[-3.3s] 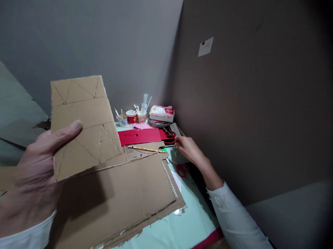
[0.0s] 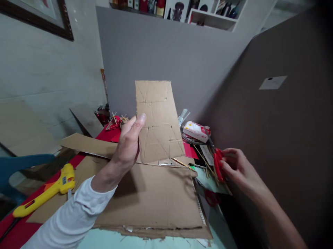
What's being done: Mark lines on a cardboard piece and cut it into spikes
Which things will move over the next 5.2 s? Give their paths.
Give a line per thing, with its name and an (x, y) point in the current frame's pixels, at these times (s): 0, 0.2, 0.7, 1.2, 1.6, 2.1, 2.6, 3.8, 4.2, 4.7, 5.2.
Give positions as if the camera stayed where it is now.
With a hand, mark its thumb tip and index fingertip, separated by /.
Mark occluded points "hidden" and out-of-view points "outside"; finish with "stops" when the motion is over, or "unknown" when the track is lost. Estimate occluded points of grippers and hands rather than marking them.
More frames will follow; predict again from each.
small cardboard piece with zigzag marks: (158, 122) (159, 116) (164, 120) (162, 119) (161, 118) (164, 125) (169, 128) stops
large red-handled scissors: (217, 162) (206, 173) (193, 181) (192, 185) (191, 183) (193, 188) stops
left hand: (148, 114)/(151, 121) (151, 114)/(151, 123) (162, 125)/(161, 123) (164, 127)/(159, 125) (162, 126)/(157, 127) (168, 131)/(164, 133) (173, 138)/(172, 135) (174, 137)/(173, 136) (173, 137)/(173, 136) (173, 137)/(172, 138) (173, 137)/(168, 142)
right hand: (222, 160)/(221, 152) (207, 170)/(193, 151) (182, 182)/(178, 168) (181, 196)/(178, 176) (184, 191)/(177, 182) (182, 194)/(178, 182) (183, 193)/(181, 185) (183, 188)/(183, 186) (185, 191)/(184, 185) (183, 188)/(183, 183) (183, 187)/(183, 184)

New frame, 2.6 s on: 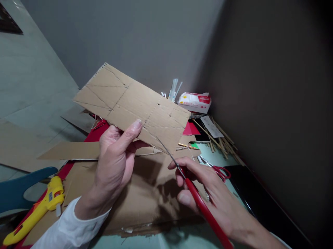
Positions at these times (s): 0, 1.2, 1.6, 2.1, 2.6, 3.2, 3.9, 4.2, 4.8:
left hand: (145, 121)/(141, 119) (146, 120)/(142, 119) (144, 121)/(142, 120) (144, 120)/(141, 122) (144, 121)/(138, 130) (143, 122)/(140, 129) (148, 125)/(147, 128) (152, 128)/(151, 127) (154, 129)/(151, 128)
right hand: (173, 192)/(173, 179) (173, 184)/(176, 178) (176, 187)/(176, 177) (174, 184)/(175, 175) (176, 180)/(176, 176) (182, 176)/(177, 177) (172, 185)/(176, 180) (173, 189)/(178, 182) (172, 183)/(178, 182)

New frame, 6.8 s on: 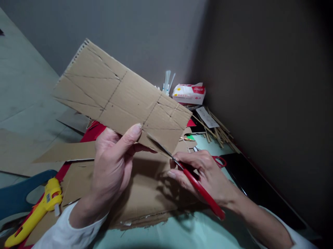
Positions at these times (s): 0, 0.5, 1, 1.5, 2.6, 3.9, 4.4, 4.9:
small cardboard piece with zigzag marks: (126, 100) (132, 104) (132, 103) (136, 107) (135, 107) (128, 98) (123, 94) (134, 99)
left hand: (147, 126)/(144, 126) (149, 127)/(153, 130) (154, 132)/(160, 136) (155, 131)/(155, 133) (144, 123)/(133, 138) (147, 124)/(135, 137) (150, 129)/(149, 163) (154, 132)/(164, 158)
right hand: (166, 174)/(186, 181) (161, 181)/(183, 180) (162, 182)/(187, 183) (165, 169)/(181, 180) (162, 177)/(180, 181) (167, 166)/(184, 180) (165, 169)/(179, 179) (164, 173)/(184, 181)

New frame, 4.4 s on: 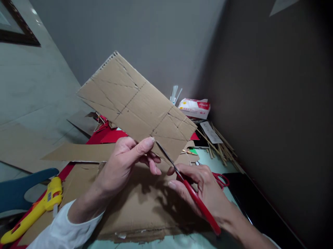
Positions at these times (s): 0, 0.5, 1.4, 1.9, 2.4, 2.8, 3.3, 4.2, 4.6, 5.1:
small cardboard piece with zigzag marks: (137, 108) (145, 113) (145, 117) (152, 116) (147, 112) (146, 111) (143, 111) (143, 112) (144, 113) (144, 115)
left hand: (157, 140)/(153, 172) (161, 143)/(167, 169) (161, 143)/(164, 173) (157, 135)/(163, 161) (153, 140)/(151, 171) (153, 140)/(154, 171) (154, 140)/(156, 171) (150, 138)/(156, 176) (151, 140)/(161, 177) (153, 141)/(161, 182)
right hand: (166, 181)/(180, 192) (166, 184)/(185, 195) (171, 176)/(183, 190) (167, 186)/(170, 192) (166, 193)/(176, 198) (167, 188)/(180, 198) (169, 183)/(184, 197) (171, 181)/(187, 198) (165, 187)/(184, 197) (171, 180)/(188, 197)

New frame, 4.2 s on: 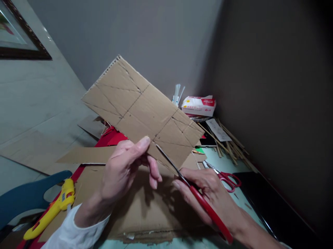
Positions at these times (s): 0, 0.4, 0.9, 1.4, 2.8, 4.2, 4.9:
small cardboard piece with zigzag marks: (143, 113) (144, 114) (144, 116) (147, 116) (137, 110) (172, 140) (174, 137)
large red-handled scissors: (189, 185) (189, 187) (190, 188) (188, 187) (183, 191) (205, 169) (202, 166)
left hand: (151, 139)/(159, 177) (153, 140)/(164, 178) (155, 142)/(165, 183) (156, 140)/(164, 181) (142, 127)/(141, 153) (160, 163)/(158, 168) (162, 171)/(163, 167)
right hand: (175, 182)/(193, 200) (170, 188)/(190, 199) (175, 181)/(194, 198) (171, 183)/(191, 198) (165, 193)/(174, 202) (181, 165)/(176, 153) (180, 164)/(177, 158)

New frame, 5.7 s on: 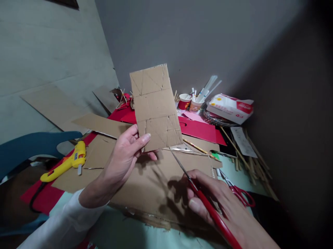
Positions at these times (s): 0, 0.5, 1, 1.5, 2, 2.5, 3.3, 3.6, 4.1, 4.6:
small cardboard piece with zigzag marks: (156, 108) (155, 110) (170, 118) (172, 118) (171, 117) (171, 117) (172, 124) (171, 122) (174, 124) (172, 127)
large red-handled scissors: (198, 192) (196, 192) (194, 189) (195, 189) (193, 190) (193, 189) (191, 191) (189, 191) (189, 191) (186, 187)
left hand: (155, 135)/(155, 127) (156, 135)/(155, 128) (168, 147)/(169, 137) (171, 151)/(170, 140) (170, 149)/(169, 141) (170, 150)/(170, 140) (170, 151)/(170, 145) (170, 153)/(169, 149) (173, 159)/(172, 155) (171, 157)/(167, 157)
right hand: (186, 198)/(185, 185) (181, 198)/(184, 196) (179, 193)/(182, 192) (177, 190)/(180, 188) (177, 192)/(178, 185) (178, 191)/(178, 187) (181, 188)/(188, 203) (174, 188)/(178, 198) (172, 190)/(169, 186) (173, 181)/(175, 192)

